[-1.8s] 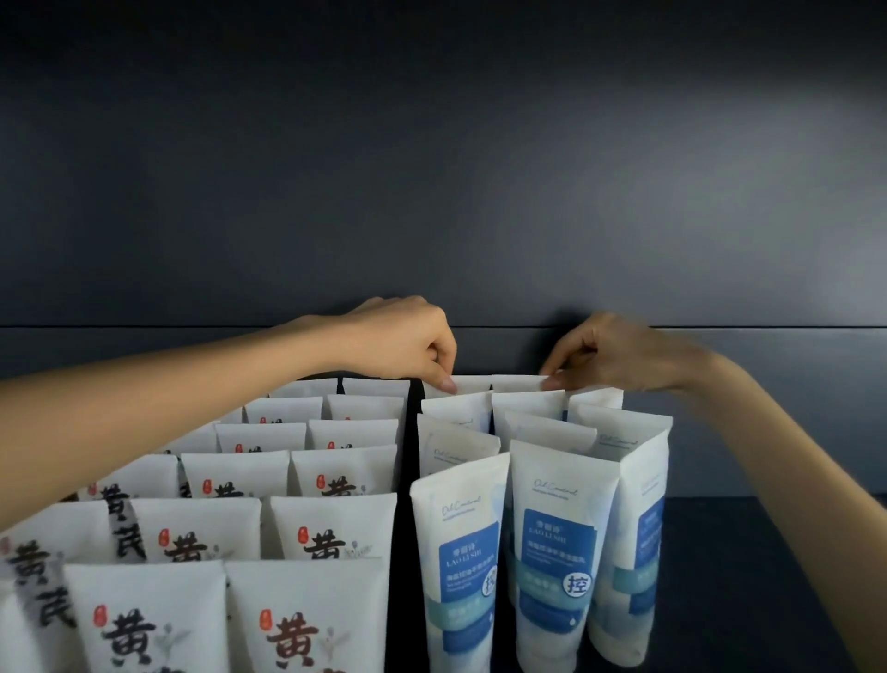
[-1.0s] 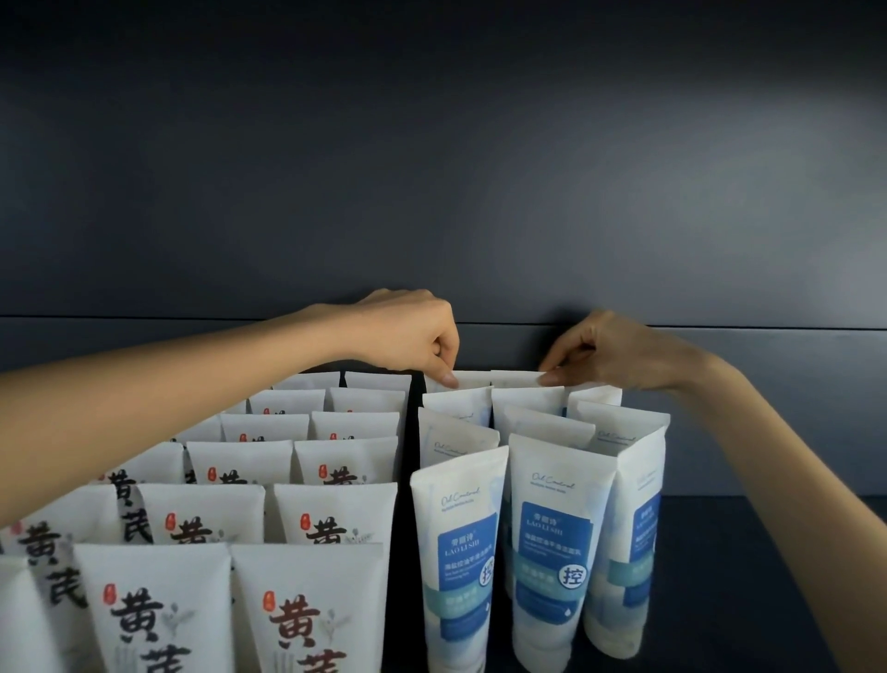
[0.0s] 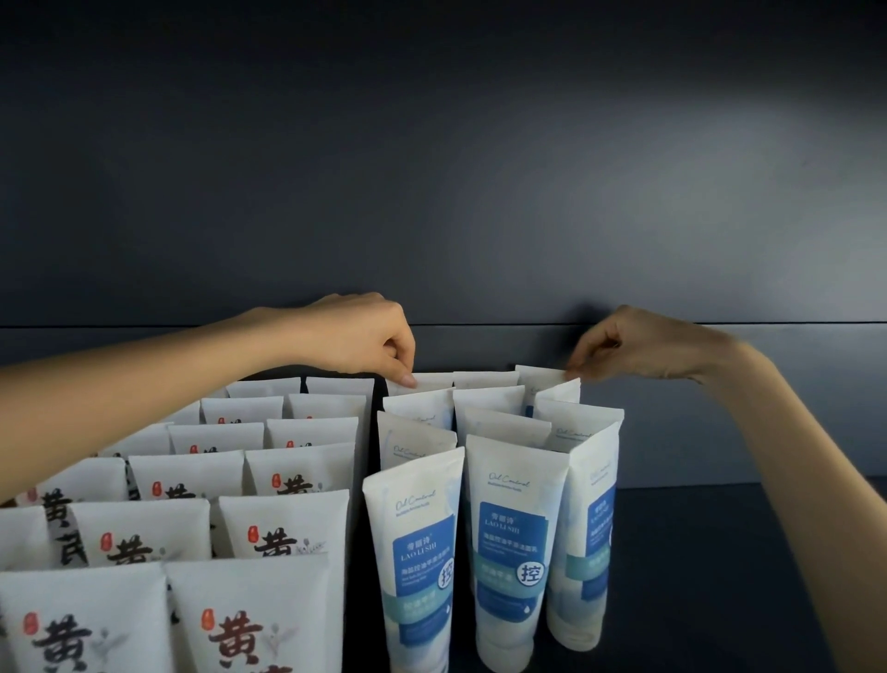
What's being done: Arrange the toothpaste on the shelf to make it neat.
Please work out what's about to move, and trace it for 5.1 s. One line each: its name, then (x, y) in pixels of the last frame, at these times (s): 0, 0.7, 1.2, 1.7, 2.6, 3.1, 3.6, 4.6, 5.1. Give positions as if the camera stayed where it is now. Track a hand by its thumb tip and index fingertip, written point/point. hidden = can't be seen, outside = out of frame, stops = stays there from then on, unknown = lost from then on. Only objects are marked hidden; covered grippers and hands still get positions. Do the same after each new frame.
left hand: (423, 379)/(400, 381) (423, 379)/(399, 382) (440, 395)/(403, 397) (417, 401)/(394, 393) (429, 398)/(407, 394) (420, 400)/(409, 401) (406, 407)/(386, 404) (434, 411)/(427, 407) (409, 431)/(394, 426)
right hand: (568, 382)/(567, 382) (556, 375)/(552, 375) (497, 386)/(493, 386) (485, 391)/(496, 397) (507, 381)/(510, 382) (570, 391)/(566, 390) (562, 397)/(566, 396) (517, 401)/(503, 396) (505, 426)/(515, 435)

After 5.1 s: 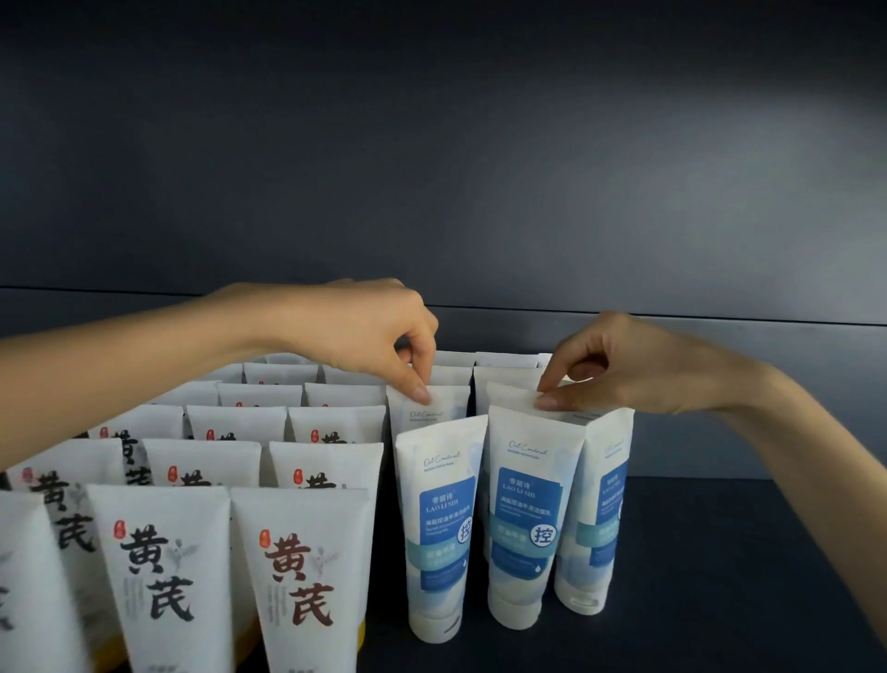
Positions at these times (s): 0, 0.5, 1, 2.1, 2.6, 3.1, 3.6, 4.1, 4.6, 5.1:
blue and white tube: (439, 527) (439, 527) (439, 527) (439, 527) (439, 527) (439, 527) (439, 529) (435, 522) (438, 506) (439, 507)
blue and white tube: (425, 409) (433, 404) (437, 404) (438, 402) (438, 402) (438, 402) (463, 396) stops
left hand: (437, 401)/(423, 396) (446, 388)/(431, 388) (454, 391)/(436, 391) (462, 388)/(451, 390) (466, 388)/(454, 391) (469, 389)/(453, 387) (490, 431)/(450, 422) (458, 450)/(425, 423) (460, 430)/(429, 414) (464, 430)/(428, 419)
right hand: (527, 400)/(537, 410) (520, 391)/(533, 403) (516, 390)/(523, 397) (604, 399)/(611, 400) (596, 404)/(595, 398) (576, 363)/(575, 367) (517, 444)/(521, 437) (524, 446)/(562, 446) (529, 429)/(550, 427) (524, 431)/(553, 428)

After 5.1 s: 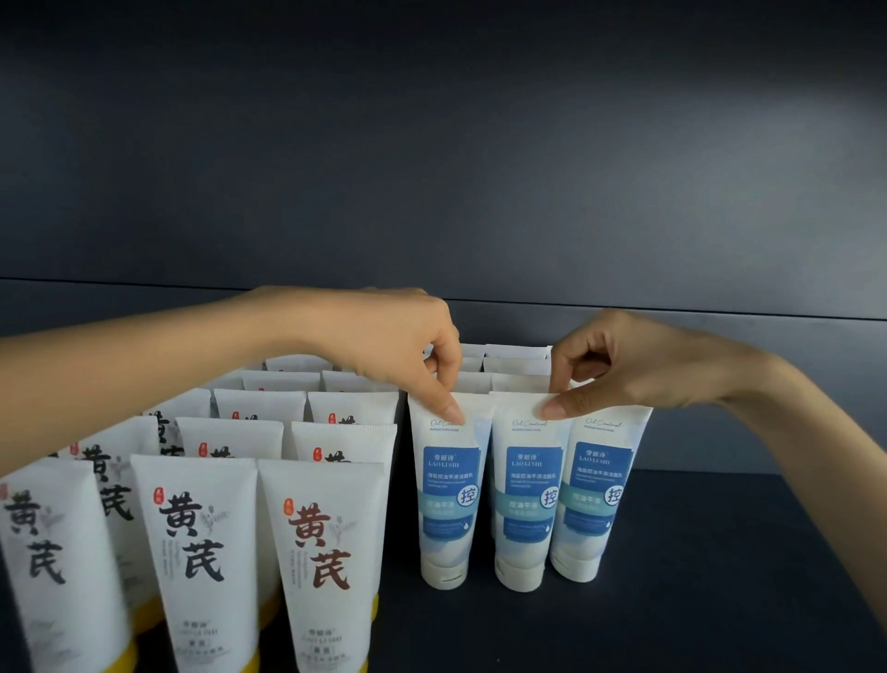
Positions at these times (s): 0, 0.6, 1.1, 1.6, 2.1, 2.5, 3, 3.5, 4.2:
blue and white tube: (596, 486) (596, 486) (596, 486) (596, 486) (596, 486) (594, 486) (598, 485) (615, 489) (617, 491)
left hand: (474, 415)/(439, 405) (462, 413)/(429, 403) (465, 409)/(438, 404) (464, 409)/(436, 405) (468, 412)/(448, 406) (478, 413)/(452, 410) (475, 412)/(450, 410) (482, 411)/(456, 409) (462, 384)/(449, 384)
right hand: (530, 416)/(559, 415) (529, 415)/(557, 414) (535, 417)/(561, 416) (535, 419)/(551, 417) (610, 405)/(580, 384) (611, 420)/(616, 415) (640, 415)/(642, 414) (647, 420)/(659, 418) (591, 335)/(582, 336)

